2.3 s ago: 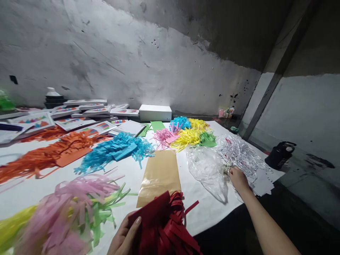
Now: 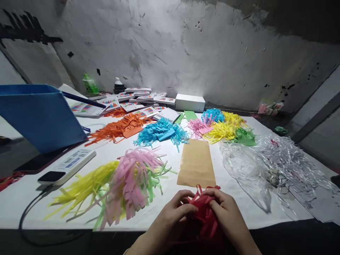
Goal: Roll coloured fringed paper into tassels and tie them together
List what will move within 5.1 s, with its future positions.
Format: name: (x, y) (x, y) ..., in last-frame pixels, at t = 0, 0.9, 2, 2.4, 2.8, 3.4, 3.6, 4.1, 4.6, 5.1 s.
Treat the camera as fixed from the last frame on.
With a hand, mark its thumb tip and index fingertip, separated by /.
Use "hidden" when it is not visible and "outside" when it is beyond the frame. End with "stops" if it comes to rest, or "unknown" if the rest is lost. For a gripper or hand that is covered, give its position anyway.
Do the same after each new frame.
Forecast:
red fringed paper sheet: (202, 212) (216, 183) (218, 209) (214, 219) (225, 211) (198, 200) (198, 202) (200, 204) (201, 202) (201, 207)
folded dark red fringed paper stack: hidden (165, 113) (189, 130) stops
left hand: (188, 215)/(201, 211) (155, 84)/(155, 85) (216, 207)/(211, 213) (225, 197)/(217, 200) (241, 231)/(241, 231) unknown

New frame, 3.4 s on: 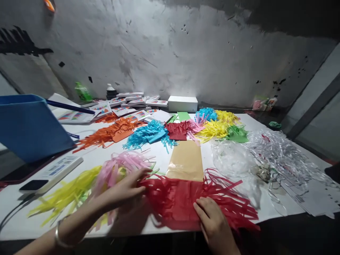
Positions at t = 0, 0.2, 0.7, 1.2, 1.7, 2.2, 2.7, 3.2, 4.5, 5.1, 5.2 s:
red fringed paper sheet: (186, 202) (185, 204) (188, 207) (190, 204) (190, 209) (184, 209) (185, 208) (185, 212) stops
right hand: (205, 213)/(194, 204) (201, 217)/(192, 208) (203, 218)/(192, 213) (203, 194)/(201, 197) (230, 209)/(228, 203) (193, 210)/(183, 204) (193, 214)/(184, 207) (196, 206)/(194, 214) (195, 218)/(187, 212) (185, 214)/(180, 214) (185, 215)/(179, 216)

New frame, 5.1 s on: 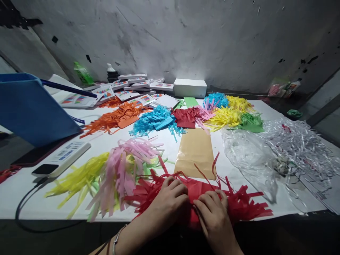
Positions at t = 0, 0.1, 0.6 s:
right hand: (198, 205)/(192, 204) (199, 207)/(191, 205) (207, 206)/(203, 209)

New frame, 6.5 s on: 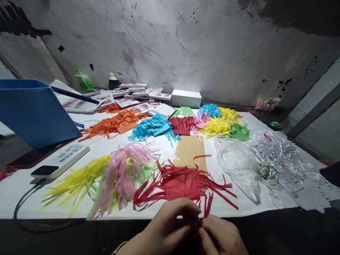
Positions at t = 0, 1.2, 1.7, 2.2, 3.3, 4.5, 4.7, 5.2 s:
red fringed paper sheet: (201, 234) (191, 239) (186, 241) (172, 228) (105, 182) stops
red fringed paper sheet: (182, 183) (182, 183) (182, 183) (182, 183) (190, 194) (184, 193) (183, 190) (185, 192)
left hand: (192, 225)/(198, 220) (189, 230)/(196, 225) (189, 224)/(187, 230) (162, 204)/(164, 210) (186, 223)/(192, 207) (171, 187)/(169, 195) (170, 189)/(170, 196) (172, 187)/(170, 194)
right hand: (201, 229)/(200, 242) (199, 230)/(192, 233) unknown

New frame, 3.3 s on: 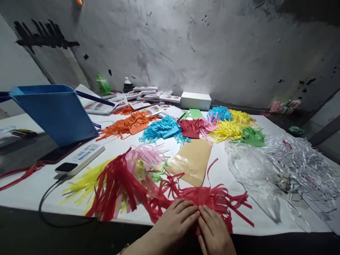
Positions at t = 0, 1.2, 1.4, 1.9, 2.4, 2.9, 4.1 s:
red fringed paper sheet: (199, 202) (193, 200) (192, 197) (194, 199) (191, 207) (187, 213) (188, 225)
left hand: (195, 234)/(202, 217) (180, 193)/(178, 201) (179, 194)/(178, 201) (180, 192)/(178, 200) (188, 220)/(189, 214) (175, 210)/(177, 217) (181, 221)/(180, 228)
right hand: (204, 229)/(197, 217) (246, 198)/(245, 186) (183, 224)/(179, 205) (239, 210)/(239, 196) (196, 228)/(189, 218) (202, 216)/(198, 218) (202, 227)/(197, 229)

